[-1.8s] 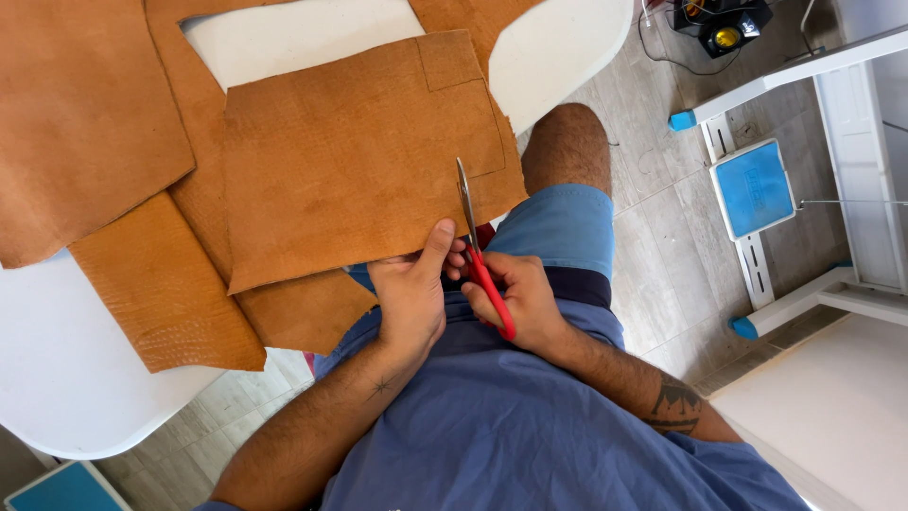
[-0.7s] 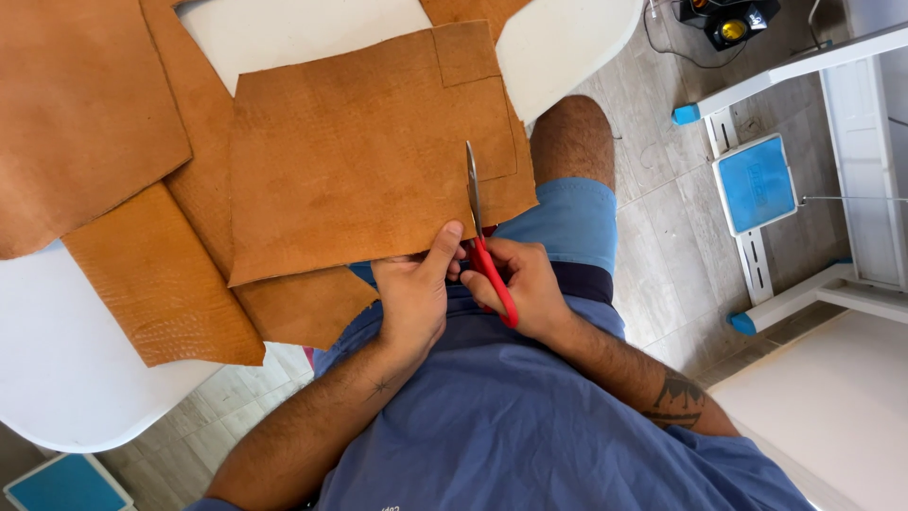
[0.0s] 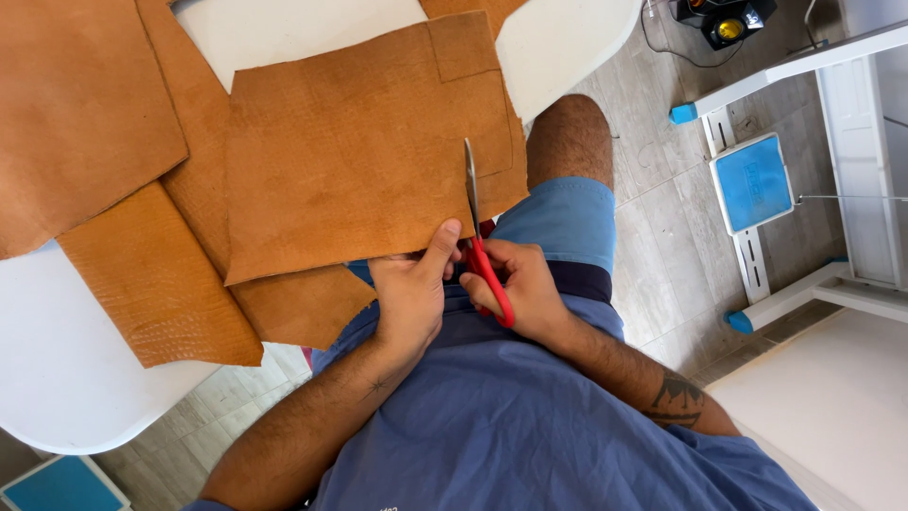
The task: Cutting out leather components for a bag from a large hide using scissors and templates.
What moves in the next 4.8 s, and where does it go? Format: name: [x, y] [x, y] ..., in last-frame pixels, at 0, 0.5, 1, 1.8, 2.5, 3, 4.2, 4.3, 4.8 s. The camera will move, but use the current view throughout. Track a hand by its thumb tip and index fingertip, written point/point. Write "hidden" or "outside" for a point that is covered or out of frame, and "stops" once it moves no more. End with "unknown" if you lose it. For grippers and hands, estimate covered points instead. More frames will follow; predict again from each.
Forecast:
red-handled scissors: [478, 240] [482, 240] [488, 280] [559, 280] [561, 267] [556, 277] [477, 258] stops
tan leather panel with marked corners: [373, 149] [378, 157] [350, 153] [375, 148] outside [403, 65] [426, 80] [426, 86] [429, 87]
left hand: [457, 223]/[450, 233] [464, 224]/[444, 209] [439, 223]/[439, 240] [473, 286]/[478, 230] outside [312, 121]/[345, 112] [422, 209]/[425, 172] [420, 210]/[425, 175] [418, 210]/[396, 197]
right hand: [462, 279]/[462, 273] [466, 271]/[470, 276] [484, 315]/[485, 302] [549, 319]/[550, 318] [550, 304]/[537, 290] [548, 316]/[535, 297] [472, 310]/[478, 308] [471, 308]/[480, 309] [472, 298]/[479, 297]

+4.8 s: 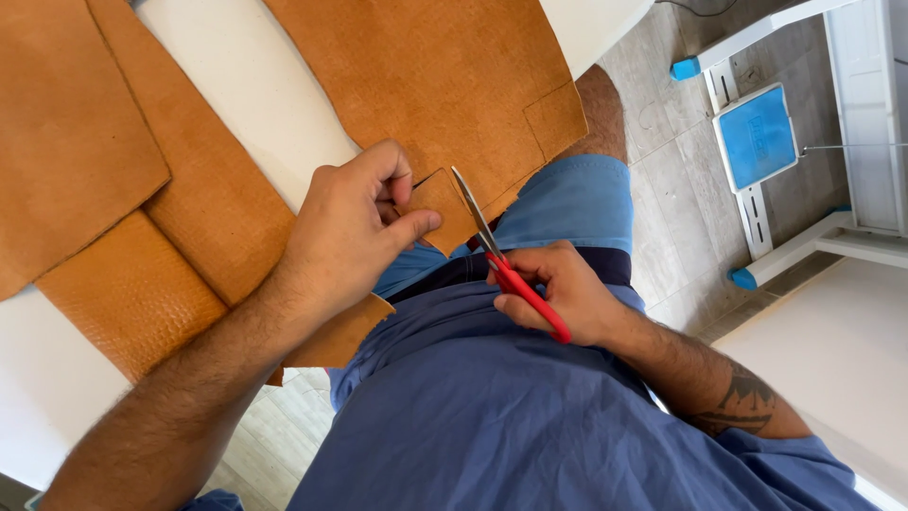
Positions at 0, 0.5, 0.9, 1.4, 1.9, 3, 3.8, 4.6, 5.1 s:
red-handled scissors: [498, 260] [502, 274] [499, 265] [495, 258] [494, 266] [491, 259] [487, 252] [480, 235] [482, 236]
tan leather panel with marked corners: [437, 78] [440, 82] [439, 79] [437, 81] [438, 81] [446, 89] [445, 99] [442, 93] [441, 92]
left hand: [432, 214]/[408, 203] [431, 219]/[401, 214] [431, 219]/[401, 214] [433, 219]/[403, 216] [433, 219]/[403, 218] [436, 226]/[407, 220] stops
right hand: [496, 302]/[503, 300] [501, 307]/[496, 302] [497, 308]/[496, 300] [493, 295]/[491, 288] [490, 304]/[489, 295] [489, 302]/[493, 299] [481, 284]/[486, 287] [481, 284]/[478, 277] [482, 274]/[479, 269]

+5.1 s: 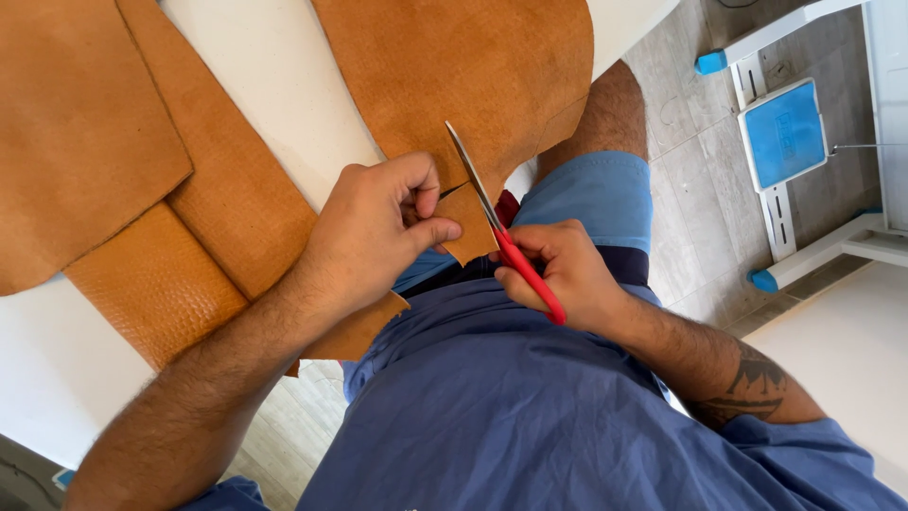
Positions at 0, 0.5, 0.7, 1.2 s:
red-handled scissors: [499, 233] [521, 269] [510, 256] [491, 218]
left hand: [453, 223]/[427, 216] [447, 218]/[427, 202] [444, 220]/[433, 195] [446, 221]/[436, 202]
right hand: [499, 272]/[496, 267] [520, 313]/[523, 309] [510, 308]/[513, 307] [494, 274]/[496, 274]

